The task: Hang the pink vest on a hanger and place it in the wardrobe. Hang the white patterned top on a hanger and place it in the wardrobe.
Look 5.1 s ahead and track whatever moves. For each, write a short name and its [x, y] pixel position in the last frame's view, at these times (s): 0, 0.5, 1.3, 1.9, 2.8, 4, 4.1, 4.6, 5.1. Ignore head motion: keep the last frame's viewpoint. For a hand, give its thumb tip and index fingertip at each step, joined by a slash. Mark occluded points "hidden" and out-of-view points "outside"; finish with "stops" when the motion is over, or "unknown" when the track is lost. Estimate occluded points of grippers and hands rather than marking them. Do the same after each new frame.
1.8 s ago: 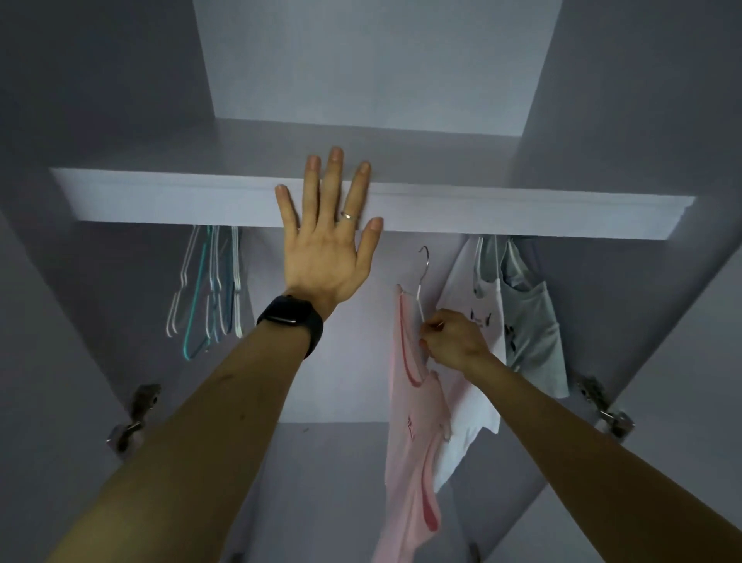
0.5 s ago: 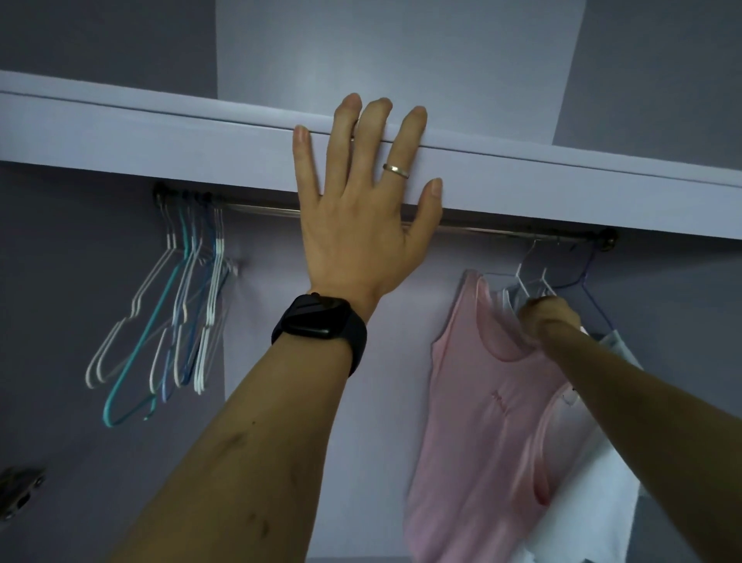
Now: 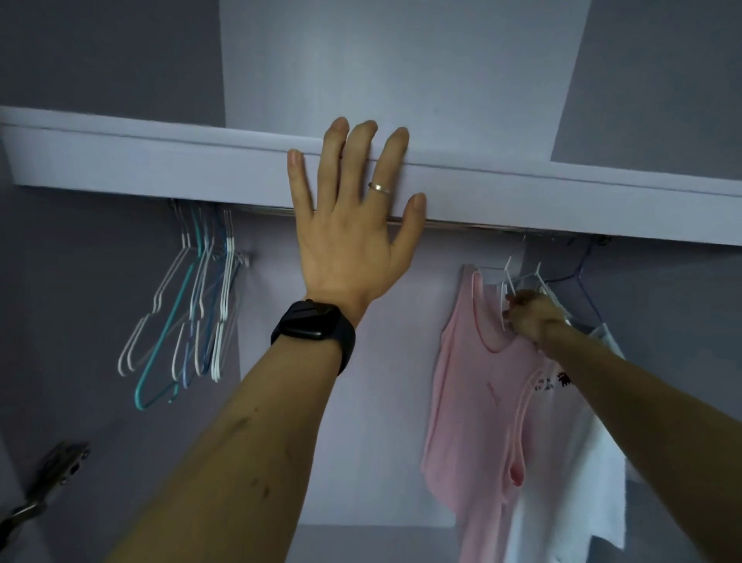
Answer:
pink vest: [478, 406] [528, 387] stops
white wire hanger: [508, 279] [608, 231] stops
left hand: [408, 191]/[388, 133] [398, 201]/[382, 122] outside unknown
right hand: [509, 312]/[512, 308] [547, 363]/[547, 345] outside unknown

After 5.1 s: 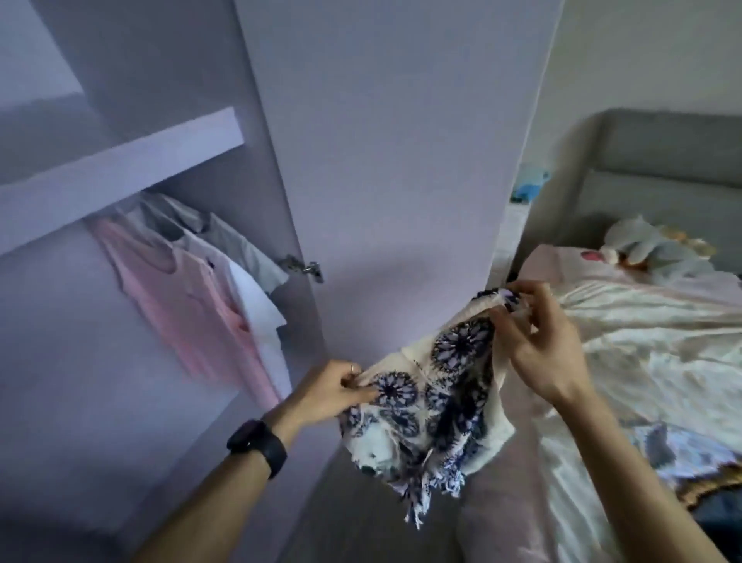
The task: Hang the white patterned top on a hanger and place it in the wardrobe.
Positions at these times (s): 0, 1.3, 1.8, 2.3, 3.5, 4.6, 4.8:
white top with blue crochet pattern: [431, 395] [189, 457] [180, 526] [175, 531] outside outside outside
white wire hanger: hidden hidden hidden hidden outside [84, 406] [114, 447]
left hand: [380, 395]/[348, 395] [70, 538]/[62, 539] outside outside outside outside outside
right hand: [493, 311]/[502, 295] [206, 351]/[211, 348] [187, 404]/[180, 405] [191, 413]/[195, 412] outside [165, 387]/[215, 381] [214, 410]/[258, 386]

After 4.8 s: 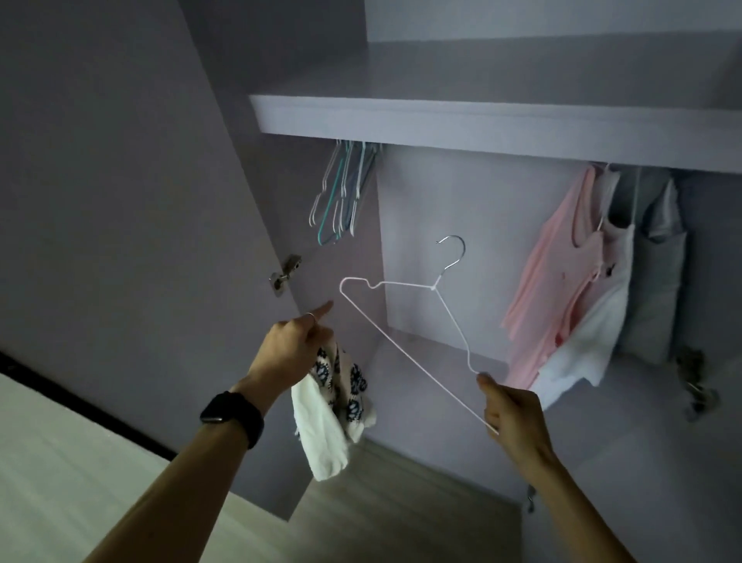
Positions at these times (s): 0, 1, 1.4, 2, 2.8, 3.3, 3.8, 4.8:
white top with blue crochet pattern: [328, 406] [351, 447] [317, 423] [341, 401] [347, 371] [381, 397] [327, 431] [384, 418]
white wire hanger: [423, 319] [393, 340] [423, 333] [340, 315] [413, 308] [418, 324] [439, 374] [422, 375]
left hand: [324, 329]/[330, 313] [337, 354]/[349, 347] [332, 328]/[342, 276] [300, 283]/[311, 283] [297, 305]/[283, 296] [310, 329]/[306, 343] [339, 315]/[318, 333] [398, 336]/[411, 332]
right hand: [474, 379]/[511, 418] [408, 306]/[384, 312] [416, 269]/[418, 301] [348, 330]/[351, 324] [407, 292]/[417, 298] [413, 309]/[421, 315] [445, 346]/[438, 365] [412, 343]/[406, 358]

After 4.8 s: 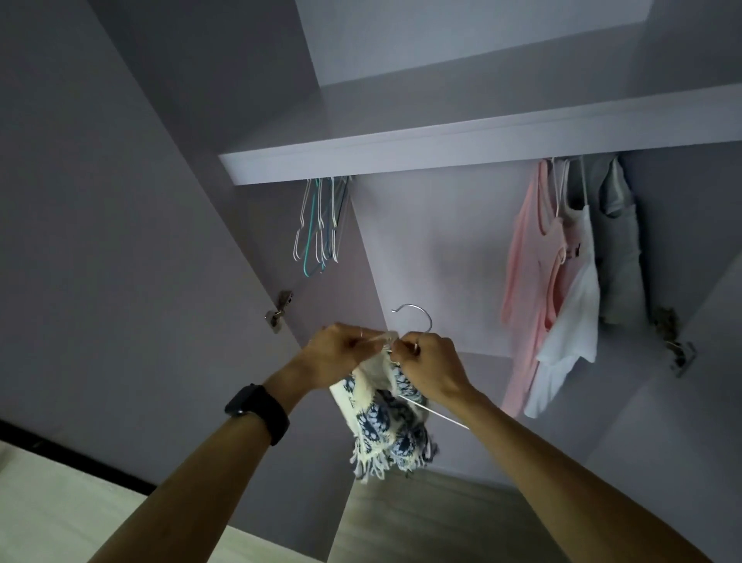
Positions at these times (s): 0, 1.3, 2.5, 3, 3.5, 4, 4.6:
white top with blue crochet pattern: [383, 418] [302, 355] [336, 353] [317, 349] [346, 350] [341, 374] [313, 353]
white wire hanger: [412, 371] [317, 235] [291, 287] [290, 283] [325, 275] [334, 283] [306, 288]
left hand: [381, 339]/[392, 333] [275, 226]/[280, 223] [227, 273]/[237, 269] [237, 287]/[241, 268] [289, 274]/[292, 259] [306, 284]/[307, 265] [235, 274]/[245, 279]
right hand: [396, 344]/[394, 359] [345, 282]/[346, 274] [387, 222]/[404, 236] [386, 204]/[395, 208] [374, 218]/[379, 217] [343, 333]/[356, 340] [354, 262]/[360, 258]

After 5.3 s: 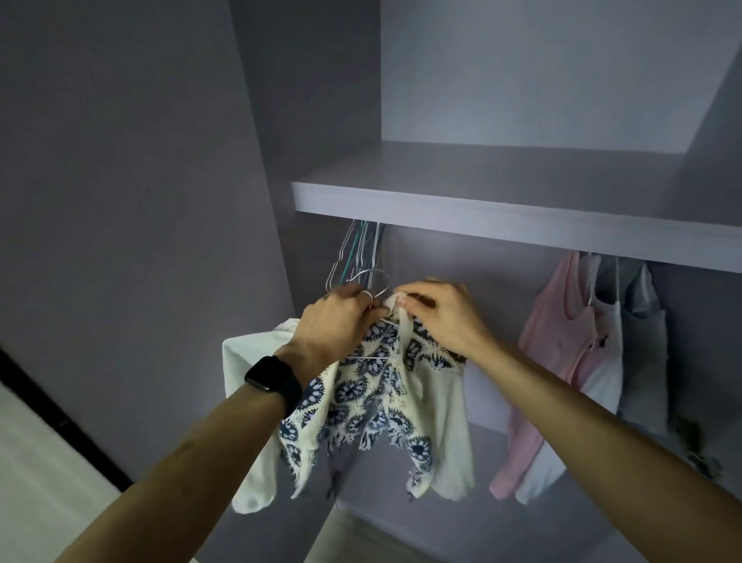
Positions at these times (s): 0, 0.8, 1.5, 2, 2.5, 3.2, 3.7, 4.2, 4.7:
white top with blue crochet pattern: [359, 400] [368, 368] [341, 331] [325, 341] [308, 400] [365, 417] [375, 412] [391, 423] [380, 405]
white wire hanger: [373, 331] [377, 287] [339, 260] [273, 270] [308, 333] [349, 350] [359, 362] [370, 351] [376, 340]
left hand: [386, 308]/[372, 305] [387, 272]/[380, 269] [349, 222]/[348, 228] [279, 222]/[281, 230] [324, 303]/[323, 306] [361, 317]/[361, 315] [367, 325]/[367, 336] [369, 309]/[374, 319] [384, 302]/[385, 303]
right hand: [401, 298]/[393, 285] [419, 265]/[421, 269] [389, 319]/[410, 300] [354, 404]/[356, 395] [388, 325]/[396, 299] [411, 333]/[407, 331] [458, 363]/[452, 367] [420, 342]/[416, 340] [426, 338]/[423, 327]

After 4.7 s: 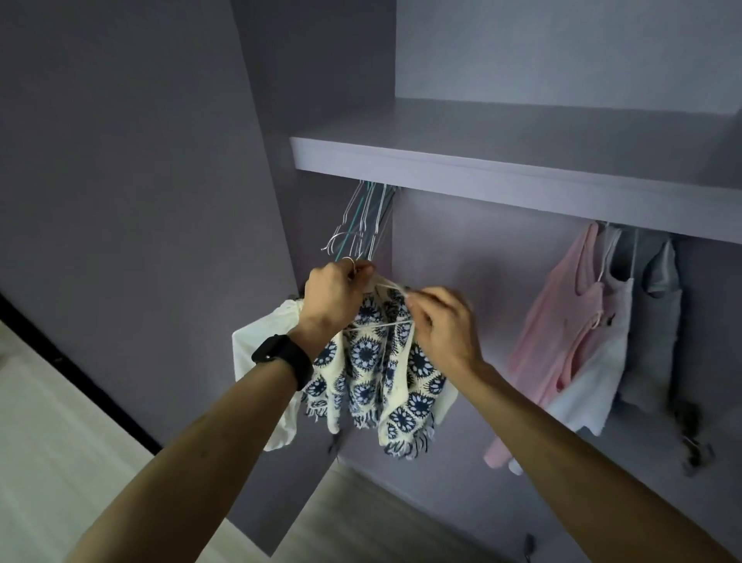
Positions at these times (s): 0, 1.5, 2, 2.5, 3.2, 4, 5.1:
white top with blue crochet pattern: [359, 366] [371, 372] [440, 382] [487, 344] [514, 308] [516, 288] hidden
white wire hanger: [359, 302] [401, 324] [474, 321] [541, 277] [565, 231] hidden hidden
left hand: [369, 263]/[371, 266] [417, 312]/[421, 309] [433, 246]/[448, 212] [492, 205]/[501, 166] [485, 200]/[495, 162] [500, 434]/[522, 400] unknown
right hand: [411, 303]/[409, 292] [435, 342]/[435, 346] [494, 350]/[497, 356] [534, 303]/[532, 316] [554, 253]/[567, 260] [564, 540]/[577, 520] unknown

